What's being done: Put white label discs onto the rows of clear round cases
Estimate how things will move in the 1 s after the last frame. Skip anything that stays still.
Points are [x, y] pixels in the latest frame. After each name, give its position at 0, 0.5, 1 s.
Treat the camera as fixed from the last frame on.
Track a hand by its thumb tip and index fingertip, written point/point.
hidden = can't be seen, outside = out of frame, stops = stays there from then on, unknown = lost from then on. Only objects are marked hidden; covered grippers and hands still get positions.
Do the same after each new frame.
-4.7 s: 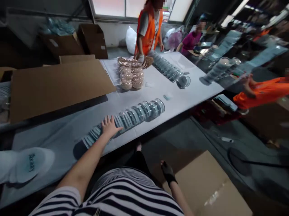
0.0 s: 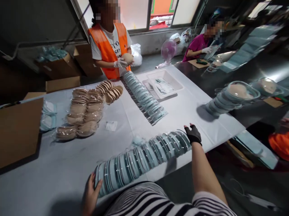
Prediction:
row of clear round cases: [142, 159] [124, 160] [127, 156]
left hand: [100, 177]/[94, 171] [87, 172]/[82, 169] [103, 165]/[90, 158]
right hand: [183, 125]/[188, 124] [168, 133]/[170, 134] [162, 115]/[166, 111]

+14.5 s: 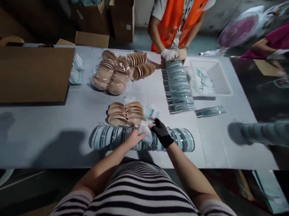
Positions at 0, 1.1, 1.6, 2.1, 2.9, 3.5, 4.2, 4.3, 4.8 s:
pair of beige pads: [135, 119] [140, 126] [147, 149] [194, 167] [183, 151] [183, 147] [189, 143] stops
left hand: [148, 132]/[147, 131] [136, 129]/[141, 118] [146, 136]/[152, 137] [182, 150]/[184, 145] [182, 156]/[180, 151] [184, 156]/[183, 152] [148, 112]/[148, 109] [149, 111]/[149, 110] [150, 114]/[149, 116]
right hand: [149, 127]/[149, 121] [145, 122]/[143, 116] [145, 164]/[153, 147] [199, 177]/[196, 168] [188, 155]/[185, 154] [181, 153]/[179, 153] [190, 154]/[187, 155] [196, 151]/[192, 151] [159, 125]/[157, 123]

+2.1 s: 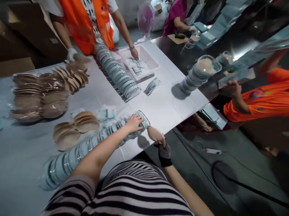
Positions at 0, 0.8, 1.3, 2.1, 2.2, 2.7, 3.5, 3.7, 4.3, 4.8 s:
pair of beige pads: [156, 134] [145, 128] [144, 125] [144, 118] stops
white printed label packet: [107, 113] [107, 113] [107, 113] [107, 114] [107, 112] [103, 115] [98, 125] [98, 128] hidden hidden
pair of beige pads: [87, 125] [87, 125] [87, 125] [87, 125] [87, 125] [87, 125] [86, 123] [91, 122] [100, 131] [140, 131]
left hand: [143, 127]/[143, 122] [145, 133]/[142, 129] [146, 131]/[145, 128] [103, 113]/[104, 111] [103, 112]/[104, 111] [99, 114]/[102, 116] [92, 121]/[91, 119] [91, 120]/[93, 117] [82, 121]/[108, 118] [129, 122]/[135, 122]
right hand: [159, 140]/[158, 135] [149, 129]/[149, 129] [147, 130]/[147, 130] [150, 127]/[150, 128] [149, 122]/[149, 123] [108, 119]/[109, 119] [103, 121]/[105, 123] [101, 121]/[102, 122] [102, 113]/[96, 109] [144, 138]/[144, 133]

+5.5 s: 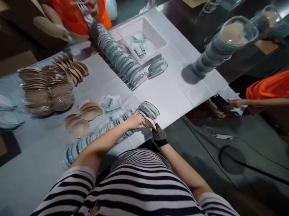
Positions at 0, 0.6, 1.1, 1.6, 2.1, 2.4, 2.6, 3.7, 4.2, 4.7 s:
pair of beige pads: [149, 123] [147, 122] [146, 118] [143, 115] stops
white printed label packet: [112, 103] [112, 103] [112, 103] [113, 105] [120, 109] [106, 111] [107, 119] [106, 117] hidden hidden
pair of beige pads: [91, 112] [91, 112] [91, 112] [91, 112] [91, 112] [91, 112] [91, 112] [103, 124] [131, 133] [146, 134]
left hand: [144, 128]/[144, 124] [144, 128]/[146, 126] [147, 127]/[147, 122] [109, 102]/[102, 98] [117, 111]/[117, 109] [110, 114]/[110, 114] [106, 118]/[107, 120] [99, 123]/[108, 110] [120, 121]/[130, 121] [135, 136]/[135, 128]
right hand: [152, 129]/[153, 122] [149, 125]/[148, 124] [149, 123]/[149, 125] [152, 120]/[153, 124] [121, 112]/[119, 103] [112, 110]/[111, 107] unknown

